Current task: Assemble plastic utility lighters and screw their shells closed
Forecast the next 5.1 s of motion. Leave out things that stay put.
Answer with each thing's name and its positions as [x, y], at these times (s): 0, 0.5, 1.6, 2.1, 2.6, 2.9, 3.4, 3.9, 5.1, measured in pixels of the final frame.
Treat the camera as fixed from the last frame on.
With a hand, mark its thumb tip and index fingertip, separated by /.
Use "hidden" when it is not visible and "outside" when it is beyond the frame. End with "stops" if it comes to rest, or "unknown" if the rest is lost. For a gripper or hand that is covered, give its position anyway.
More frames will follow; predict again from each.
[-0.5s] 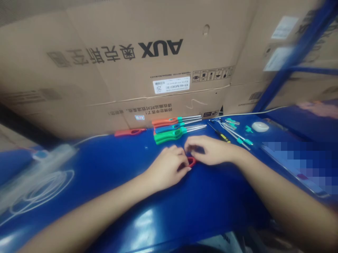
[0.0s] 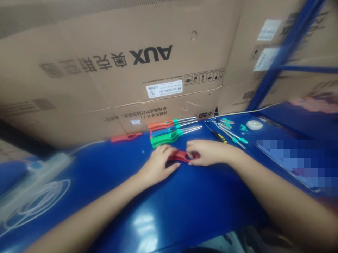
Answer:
red lighter shell cover half: [177, 155] [175, 151] [172, 154] [174, 153] [176, 153] [176, 153] [176, 153] [160, 165] [156, 160]
red lighter shell base half: [178, 159] [176, 157] [178, 170] [181, 166] [181, 165] [181, 165] [181, 165] [164, 179] [162, 187]
metal nozzle tube with teal collar and wires: hidden hidden hidden hidden hidden [225, 122] [219, 120] [193, 142] [179, 154]
left hand: [179, 164]/[180, 154] [172, 161]/[171, 147] [172, 159]/[173, 153] [173, 167]/[177, 158] [167, 167]/[174, 159] [167, 166]/[173, 158] [166, 166]/[172, 159] [144, 179]/[150, 175] [160, 193]/[165, 168]
right hand: [191, 164]/[195, 161] [186, 148]/[193, 150] [189, 162]/[190, 159] [192, 146]/[191, 144] [226, 135]/[223, 131] [222, 130]/[223, 127] [217, 122]/[216, 124] [186, 142]/[188, 143] [180, 156]/[172, 155]

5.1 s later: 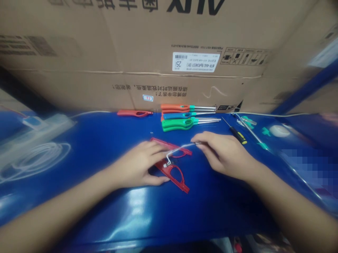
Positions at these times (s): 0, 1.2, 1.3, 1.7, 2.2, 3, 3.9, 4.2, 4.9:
red lighter shell base half: [170, 174] [170, 162] [170, 162] [169, 162] [170, 161] [169, 162] stops
metal nozzle tube with teal collar and wires: [200, 144] [195, 150] [194, 155] [199, 163] [200, 167] [193, 168] stops
left hand: [168, 179]/[176, 155] [164, 157]/[163, 155] [164, 156]/[163, 153] [165, 157]/[169, 151] [164, 160]/[169, 158] [164, 160]/[169, 159] stops
right hand: [200, 146]/[191, 143] [191, 153]/[186, 151] [191, 158]/[186, 157] [192, 165]/[191, 169] [194, 168]/[194, 172] [198, 168]/[198, 174] [191, 169]/[195, 176] [195, 168]/[199, 176] [194, 167]/[198, 173]

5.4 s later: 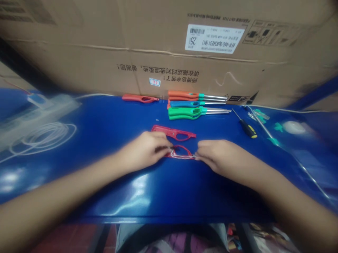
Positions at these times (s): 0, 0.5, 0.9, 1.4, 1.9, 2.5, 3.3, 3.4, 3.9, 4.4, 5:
metal nozzle tube with teal collar and wires: [198, 157] [199, 157] [198, 157] [201, 157] [202, 158] [204, 158] [207, 157] [207, 157] [204, 158] [203, 158] [206, 158]
right hand: [199, 156]/[205, 163] [200, 156]/[204, 164] [199, 158]/[201, 163] [192, 155]/[199, 157] [187, 161]/[184, 157] [183, 161]/[186, 158] [182, 163]/[173, 159] [182, 163]/[175, 161] [186, 166]/[188, 165] [186, 163]/[186, 161] [188, 161]/[184, 162]

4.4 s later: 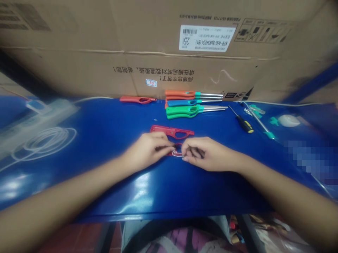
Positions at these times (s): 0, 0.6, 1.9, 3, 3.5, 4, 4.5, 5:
left hand: [173, 149]/[176, 148] [173, 150]/[178, 149] [168, 156]/[178, 153] [166, 156]/[176, 153] [175, 155]/[176, 155] [176, 155]/[177, 155] [173, 156]/[177, 156] [174, 158]/[176, 158]
right hand: [185, 160]/[186, 158] [187, 159]/[184, 159] [186, 157]/[185, 157] stops

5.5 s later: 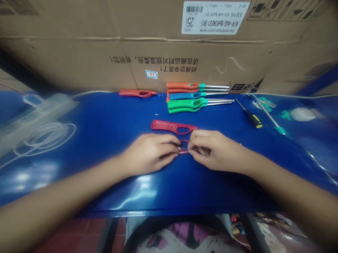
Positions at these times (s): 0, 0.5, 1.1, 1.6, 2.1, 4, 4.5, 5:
teal trigger with igniter: hidden hidden hidden hidden hidden hidden [264, 104] [250, 98]
left hand: [176, 155]/[180, 153] [176, 152]/[179, 154] [178, 152]/[181, 154] [178, 152]/[181, 153] [176, 152]/[182, 149] [171, 145]/[175, 143] stops
right hand: [193, 151]/[192, 156] [194, 151]/[194, 154] [194, 150]/[194, 155] [193, 152]/[193, 156] [215, 116]/[212, 117] unknown

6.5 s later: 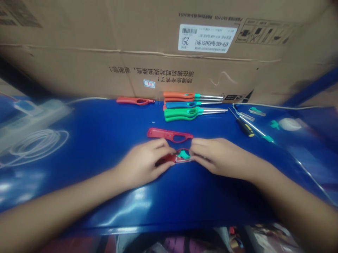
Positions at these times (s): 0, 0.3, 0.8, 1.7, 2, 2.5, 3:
red lighter shell base half: [170, 158] [170, 158] [170, 158] [169, 159] [169, 158] [175, 159] [177, 158]
right hand: [194, 157]/[197, 160] [196, 158]/[199, 160] [191, 156]/[193, 160] [194, 158]/[191, 164] [193, 158]/[191, 164] [194, 159]/[190, 163] [196, 145]/[193, 147]

